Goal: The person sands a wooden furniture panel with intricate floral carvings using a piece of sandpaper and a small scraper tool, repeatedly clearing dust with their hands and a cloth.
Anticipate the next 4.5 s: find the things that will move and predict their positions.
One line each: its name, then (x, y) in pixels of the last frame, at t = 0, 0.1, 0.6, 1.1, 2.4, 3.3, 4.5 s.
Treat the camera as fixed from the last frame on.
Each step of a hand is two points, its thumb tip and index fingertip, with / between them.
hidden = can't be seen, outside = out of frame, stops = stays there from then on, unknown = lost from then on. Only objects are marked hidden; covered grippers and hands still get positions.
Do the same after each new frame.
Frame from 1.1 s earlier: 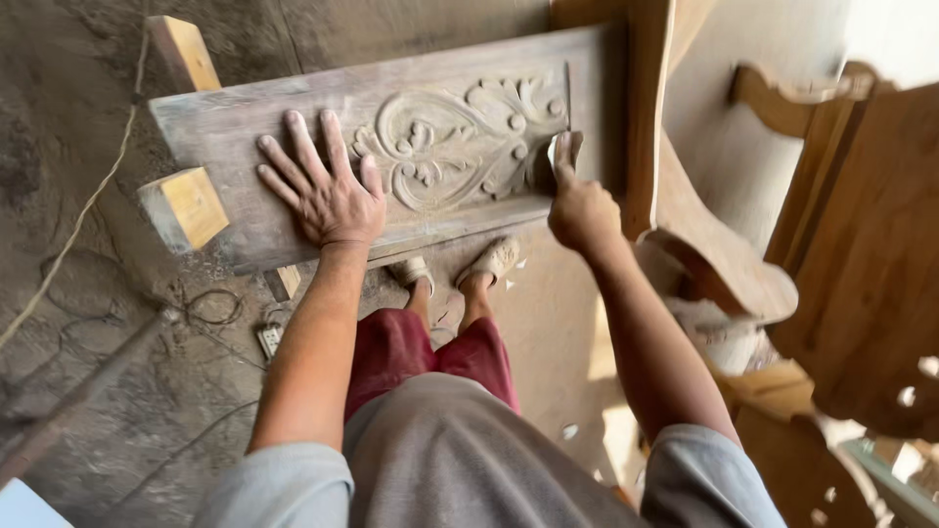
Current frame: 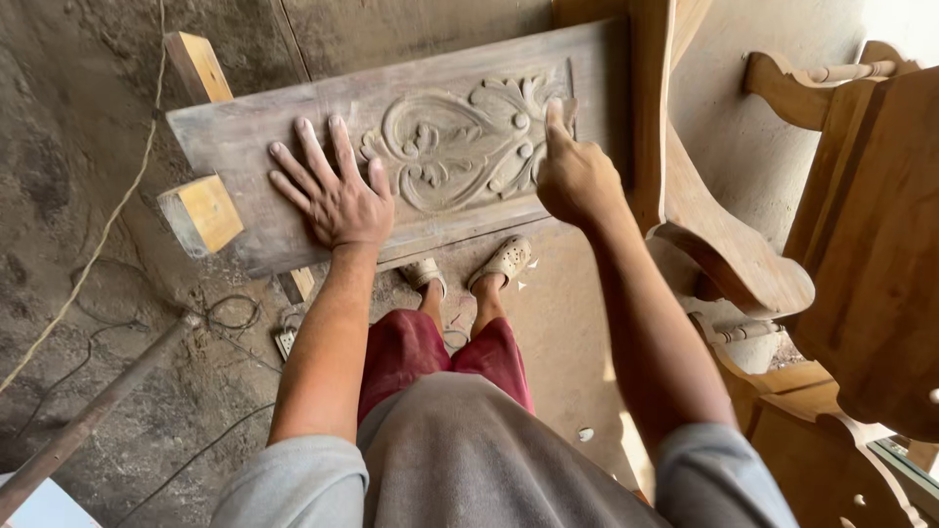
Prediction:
small folded piece of sandpaper: (555, 113) (523, 170) (510, 193) hidden (520, 147) (520, 151) (568, 120)
left hand: (378, 165)/(333, 123) (377, 162)/(331, 120) (386, 156)/(342, 115) (386, 159)/(341, 117) (379, 195)/(339, 161) (371, 194)/(327, 155) (351, 174)/(308, 134)
right hand: (556, 183)/(563, 125) (532, 206)/(531, 146) (535, 239)/(509, 188) (530, 180)/(530, 181) (535, 178)/(526, 157) (572, 163)/(518, 163) (611, 148)/(565, 127)

